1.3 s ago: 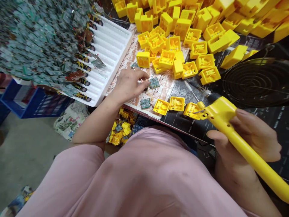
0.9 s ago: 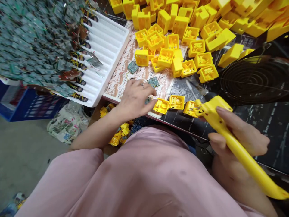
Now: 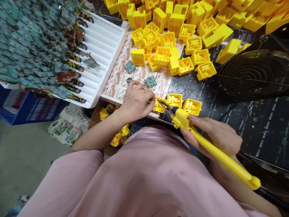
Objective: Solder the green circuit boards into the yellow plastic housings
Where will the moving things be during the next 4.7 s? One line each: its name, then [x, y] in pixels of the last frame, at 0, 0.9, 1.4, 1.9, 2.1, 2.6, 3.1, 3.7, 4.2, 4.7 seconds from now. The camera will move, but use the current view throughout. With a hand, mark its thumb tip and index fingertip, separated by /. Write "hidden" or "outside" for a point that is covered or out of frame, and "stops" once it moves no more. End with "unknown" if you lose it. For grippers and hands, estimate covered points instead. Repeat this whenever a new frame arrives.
yellow soldering gun: [192, 127] [195, 100] [196, 88] [192, 87] [192, 88] [225, 109] [216, 116] [206, 124] [215, 125] [223, 120]
green circuit board: [150, 81] [150, 81] [150, 84] [152, 88] [152, 87] hidden hidden hidden hidden [156, 93]
left hand: [153, 99]/[151, 101] [143, 82]/[141, 80] [148, 82]/[145, 84] [143, 85]/[142, 87] [146, 84]/[145, 87] [168, 91]/[164, 91] [165, 92]/[164, 93] [166, 92]/[164, 94] [167, 93]/[163, 96] [144, 79]/[144, 80]

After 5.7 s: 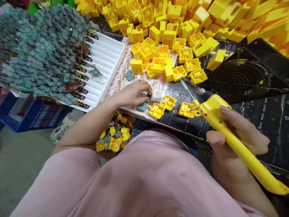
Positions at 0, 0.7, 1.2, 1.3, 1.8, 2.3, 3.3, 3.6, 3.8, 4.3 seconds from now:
yellow soldering gun: [220, 121] [167, 89] [172, 88] [173, 87] [169, 91] [167, 90] [232, 126] [214, 128] [205, 130] [213, 127]
green circuit board: [153, 101] [153, 95] [157, 93] [157, 92] [158, 97] hidden hidden hidden hidden hidden
left hand: [146, 98]/[149, 95] [147, 98]/[150, 98] [149, 99]/[152, 96] [146, 97]/[149, 90] [154, 97]/[155, 97] [160, 95]/[156, 95] [161, 102]/[160, 105] [161, 102]/[159, 104] stops
right hand: [201, 131]/[219, 110] [158, 100]/[154, 93] [160, 99]/[159, 91] [160, 99]/[160, 91] [160, 100]/[157, 93] [159, 100]/[156, 92] [220, 144]/[253, 109] unknown

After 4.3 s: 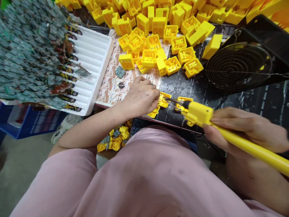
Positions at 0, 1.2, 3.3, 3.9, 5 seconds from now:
yellow soldering gun: [209, 122] [198, 123] [216, 100] [195, 92] [196, 99]
yellow plastic housing: [184, 102] [184, 102] [184, 102] [171, 106] [168, 107]
green circuit board: [120, 72] [120, 72] [120, 72] [127, 68] [144, 94]
left hand: [156, 98]/[152, 99] [155, 99]/[153, 100] [112, 78]/[114, 75] [124, 75]/[132, 68] [147, 92]/[149, 93]
right hand: [196, 123]/[206, 124] [187, 124]/[196, 126] [194, 112]/[196, 106] [172, 113]/[179, 97] [174, 118]/[180, 103]

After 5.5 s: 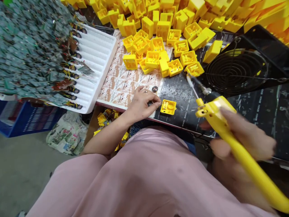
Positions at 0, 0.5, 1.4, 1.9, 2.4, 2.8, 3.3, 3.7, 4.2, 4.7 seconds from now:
yellow soldering gun: [221, 122] [220, 133] [212, 136] [220, 138] [218, 132] [216, 128] [207, 132] [220, 130] [226, 121] [239, 118]
yellow plastic housing: [168, 107] [168, 107] [168, 107] [168, 107] [168, 107] [168, 107] [168, 107] [168, 107] [168, 107] [123, 129]
left hand: [159, 102]/[158, 105] [159, 108]/[158, 110] [161, 108]/[157, 109] [161, 107]/[157, 109] [157, 106]/[158, 108] [163, 101]/[162, 101] [161, 101]/[160, 103] [162, 101]/[160, 103] [163, 99]/[160, 98] [131, 132]/[144, 122]
right hand: [207, 137]/[224, 110] [207, 131]/[218, 119] [204, 143]/[207, 143] [211, 145]/[212, 144] unknown

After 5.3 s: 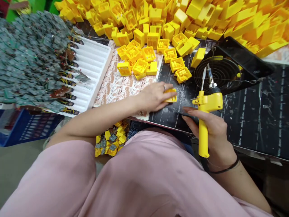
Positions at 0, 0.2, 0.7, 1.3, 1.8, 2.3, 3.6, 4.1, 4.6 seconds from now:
yellow soldering gun: [207, 107] [193, 99] [191, 100] [184, 95] [184, 97] [165, 95] [189, 112] [188, 123] [187, 133]
yellow plastic housing: [171, 95] [173, 107] [172, 110] [171, 110] [171, 110] hidden [172, 109] stops
yellow plastic housing: [156, 97] [156, 105] [151, 106] [155, 109] stops
green circuit board with brown back: [82, 77] [82, 77] [82, 77] [82, 77] [49, 63] [131, 67] [143, 71] stops
left hand: [167, 100]/[175, 91] [156, 112]/[162, 97] [146, 110]/[157, 99] [147, 100]/[150, 87] [62, 61]/[59, 57] [133, 68]/[132, 67] [146, 106]/[148, 105] [148, 110]/[148, 113] [150, 109]/[148, 111]
right hand: [184, 118]/[187, 112] [173, 120]/[176, 107] [167, 121]/[175, 105] [166, 116]/[170, 103] [165, 116]/[168, 102] [153, 113]/[153, 101] [177, 133]/[182, 105] unknown

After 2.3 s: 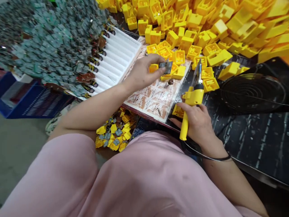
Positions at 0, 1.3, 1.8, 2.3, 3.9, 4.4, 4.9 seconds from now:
yellow soldering gun: [192, 101] [226, 124] [219, 135] [213, 144] [224, 138] [218, 140] [226, 133]
green circuit board with brown back: [166, 67] [178, 74] stops
left hand: [167, 68]/[164, 67] [166, 108]/[167, 108] [169, 112]/[167, 115] [170, 112]/[167, 114] [168, 109]/[168, 110] [170, 109]/[169, 111] [171, 109]/[170, 111]
right hand: [173, 116]/[177, 105] [206, 143]/[218, 115] unknown

